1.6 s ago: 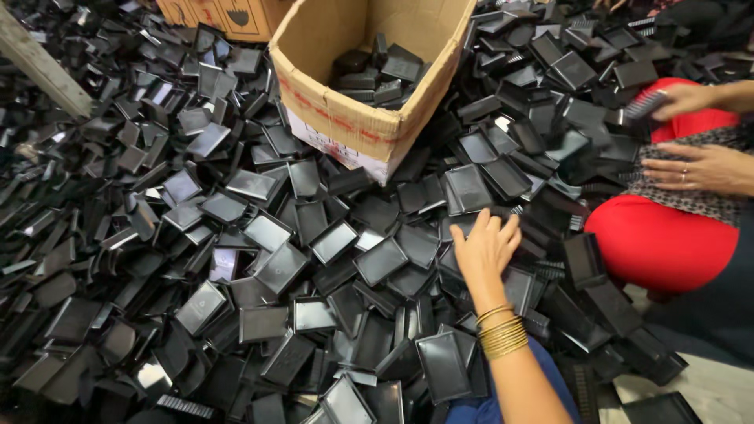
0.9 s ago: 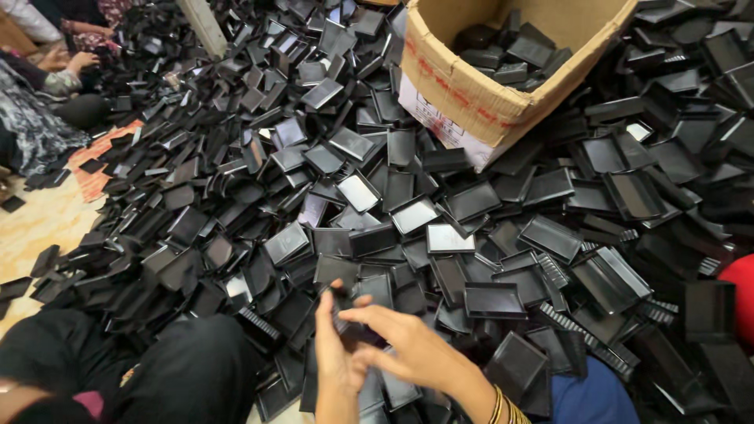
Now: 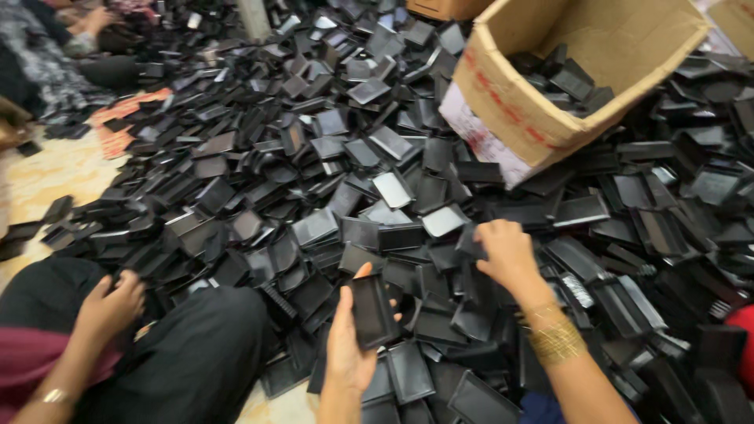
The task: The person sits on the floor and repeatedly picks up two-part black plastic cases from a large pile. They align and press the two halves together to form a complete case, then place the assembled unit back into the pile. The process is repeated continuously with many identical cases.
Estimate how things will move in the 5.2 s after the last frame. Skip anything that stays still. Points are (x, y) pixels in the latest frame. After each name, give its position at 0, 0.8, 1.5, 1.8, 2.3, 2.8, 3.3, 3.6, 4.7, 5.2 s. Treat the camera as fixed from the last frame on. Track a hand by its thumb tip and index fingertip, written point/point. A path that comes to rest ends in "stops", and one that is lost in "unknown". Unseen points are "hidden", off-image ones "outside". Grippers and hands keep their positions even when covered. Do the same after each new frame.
black plastic case half: (373, 310) (350, 320) (338, 343) (353, 373) hidden hidden hidden hidden hidden hidden
black plastic case half: (472, 240) (378, 309) (356, 334) (364, 364) hidden hidden hidden hidden hidden hidden
black plastic case half: hidden hidden hidden hidden hidden hidden hidden (331, 417) (363, 340) (369, 334)
black plastic case half: hidden hidden hidden hidden hidden hidden hidden (399, 377) (387, 343) (385, 326)
left hand: (344, 288)/(368, 266) (326, 294)/(352, 267) (298, 310)/(319, 325) (296, 322)/(328, 350) (272, 305)/(295, 308) (347, 363)/(327, 377) (352, 407)/(322, 369) (328, 390)/(320, 379) (341, 316)/(365, 294) (346, 318)/(367, 292)
right hand: (480, 257)/(477, 234) (370, 331)/(378, 276) (362, 360)/(357, 318) (367, 396)/(370, 368) (443, 259)/(439, 232) outside/(363, 411) (421, 339)/(405, 315) (393, 421)/(394, 380) (386, 352)/(399, 320) (380, 336)/(398, 287)

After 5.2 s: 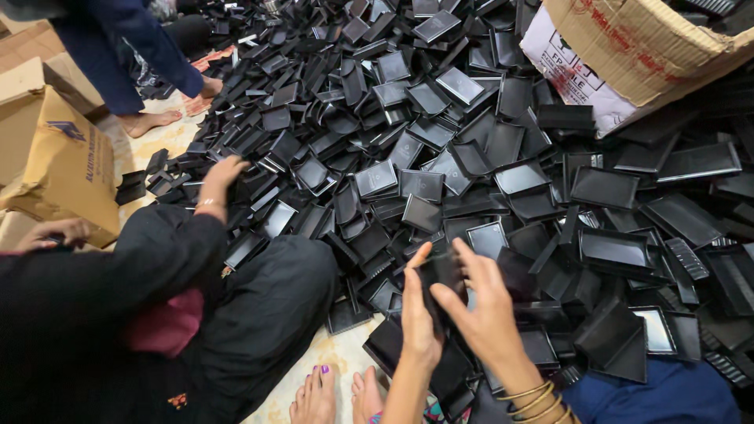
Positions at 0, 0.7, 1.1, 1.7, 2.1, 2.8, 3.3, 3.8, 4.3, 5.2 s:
black plastic case half: (429, 286) (446, 267) (446, 263) (443, 301) (429, 310) hidden hidden hidden hidden hidden
black plastic case half: (445, 280) (453, 263) (450, 261) (447, 297) (432, 300) hidden hidden hidden hidden hidden
left hand: (405, 269)/(427, 246) (417, 253)/(425, 233) (429, 249)/(429, 230) (416, 260)/(412, 281) (386, 273)/(396, 290) (372, 262)/(379, 258) (400, 346)/(375, 314) (387, 312)/(361, 296) (382, 332)/(373, 328) (375, 316)/(362, 302)
right hand: (440, 290)/(461, 242) (446, 271)/(453, 225) (427, 262)/(442, 213) (450, 312)/(453, 273) (438, 334)/(445, 309) (581, 131)/(573, 106) (449, 423)/(436, 398) (438, 330)/(441, 311) (471, 303)/(478, 281) (465, 309)/(472, 298)

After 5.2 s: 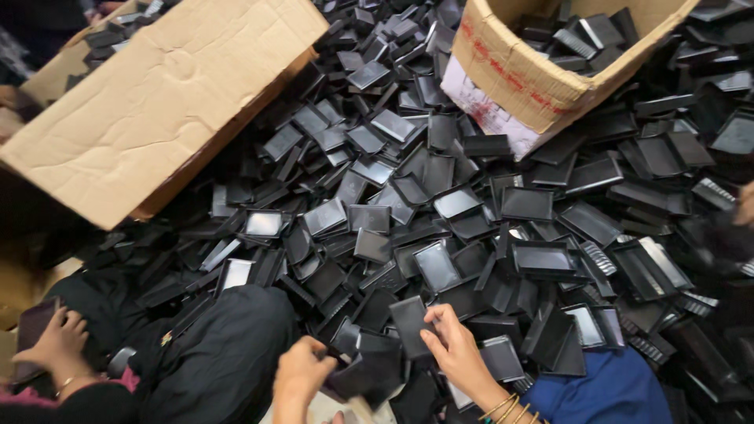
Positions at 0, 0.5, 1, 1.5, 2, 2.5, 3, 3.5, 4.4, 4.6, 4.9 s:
black plastic case half: (349, 377) (365, 298) (374, 312) (391, 314) (392, 317) (405, 332) (411, 335) hidden hidden hidden hidden
black plastic case half: (412, 326) (400, 297) (401, 326) (418, 306) (409, 313) (410, 329) (414, 330) hidden hidden hidden hidden
left hand: (337, 356)/(322, 344) (362, 311)/(366, 289) (363, 304)/(364, 280) (386, 305)/(386, 280) (387, 309)/(390, 283) (379, 302)/(379, 307) (376, 309)/(387, 332) (515, 411)/(516, 396) (443, 303)/(441, 257) (417, 295)/(404, 261) (364, 295)/(360, 284)
right hand: (422, 333)/(428, 321) (417, 293)/(414, 284) (402, 350)/(411, 316) (417, 321)/(428, 273) (408, 331)/(416, 280) (406, 364)/(403, 295) (436, 318)/(440, 301) (521, 347)/(525, 279) (448, 240)/(474, 182) (456, 242)/(492, 193) (474, 265)/(496, 220)

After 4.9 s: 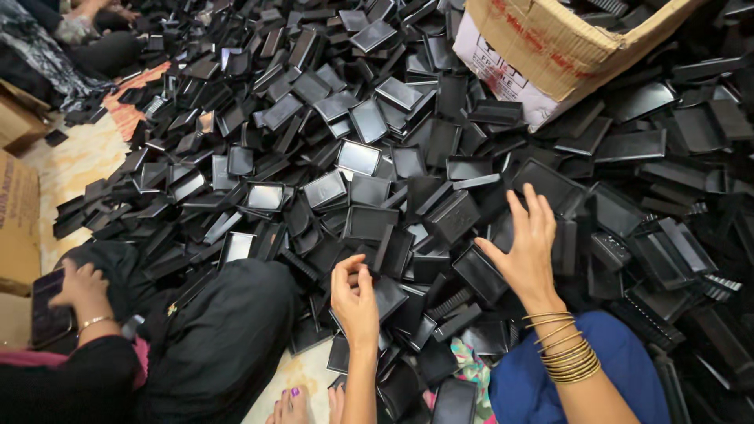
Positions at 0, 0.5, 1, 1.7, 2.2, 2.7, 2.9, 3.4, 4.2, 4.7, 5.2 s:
black plastic case half: hidden hidden (437, 253) (413, 265) (390, 283) (385, 275) (398, 276) (402, 279) (393, 317) (419, 326) (506, 118)
black plastic case half: hidden hidden (441, 247) (425, 264) (414, 282) (439, 253) (426, 258) (408, 277) (395, 312) (422, 323) (508, 115)
left hand: (366, 271)/(363, 259) (370, 261)/(366, 253) (400, 256)/(395, 242) (398, 266)/(391, 238) (368, 267)/(384, 239) (356, 265)/(371, 235) (380, 265)/(390, 236) (388, 268)/(394, 239) (345, 285)/(366, 303) (371, 286)/(389, 310) (333, 281)/(355, 268)
right hand: (481, 243)/(507, 196) (471, 234)/(470, 205) (453, 262)/(455, 221) (428, 294)/(441, 263) (422, 303)/(422, 261) (463, 260)/(434, 248) (432, 284)/(431, 246) (412, 306)/(418, 257) (403, 338)/(400, 309) (426, 343)/(433, 328) (523, 176)/(521, 154)

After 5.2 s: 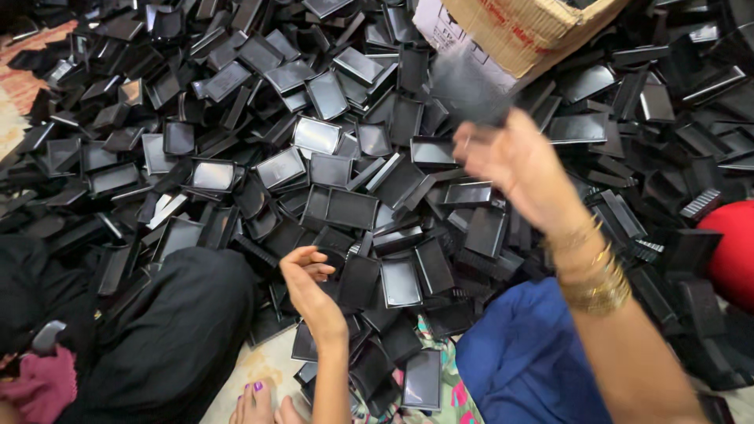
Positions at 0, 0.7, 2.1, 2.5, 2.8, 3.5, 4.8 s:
black plastic case half: hidden (399, 283) (348, 258) (351, 254) (381, 260) (374, 292) hidden
black plastic case half: hidden (508, 205) (364, 251) (359, 253) (386, 259) (376, 286) hidden
left hand: (292, 265)/(315, 251) (409, 277)/(394, 274) (329, 249)/(332, 217) (337, 254)/(341, 221) (347, 255)/(357, 224) (326, 252)/(336, 279) (329, 254)/(334, 249)
right hand: (486, 150)/(483, 128) (499, 210)/(503, 188) (365, 277)/(374, 227) (363, 291)/(370, 238) (391, 277)/(394, 241) (386, 306)/(386, 284) (459, 247)/(462, 232)

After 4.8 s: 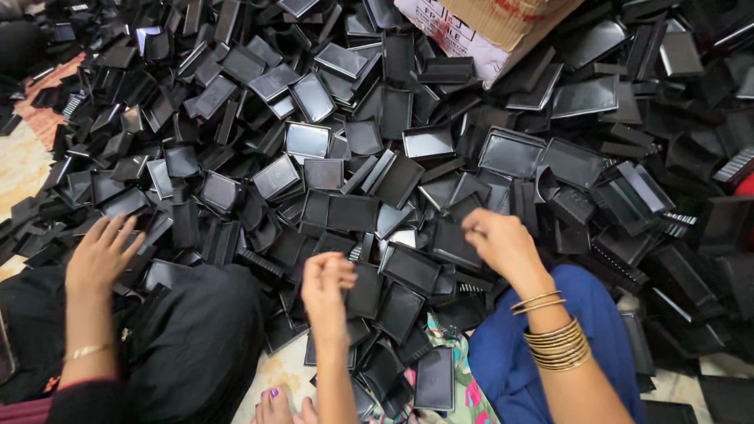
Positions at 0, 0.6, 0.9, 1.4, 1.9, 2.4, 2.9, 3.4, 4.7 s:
black plastic case half: (335, 250) (341, 266) (354, 271) (366, 269) (370, 265) (361, 296) (372, 290) (412, 164) hidden
black plastic case half: hidden (417, 267) (391, 254) (387, 253) (376, 262) (363, 291) (372, 284) (416, 160) hidden
left hand: (331, 259)/(337, 252) (298, 266)/(321, 233) (321, 259)/(344, 232) (338, 261)/(354, 235) (345, 264)/(359, 237) (309, 277)/(335, 286) (309, 261)/(332, 272) (300, 273)/(325, 262) (489, 310)/(471, 267)
right hand: (466, 237)/(468, 222) (408, 283)/(415, 268) (415, 252)/(403, 232) (394, 278)/(395, 232) (379, 296)/(376, 242) (375, 314)/(367, 280) (381, 302)/(380, 273) (449, 187)/(445, 163) (401, 228)/(399, 189)

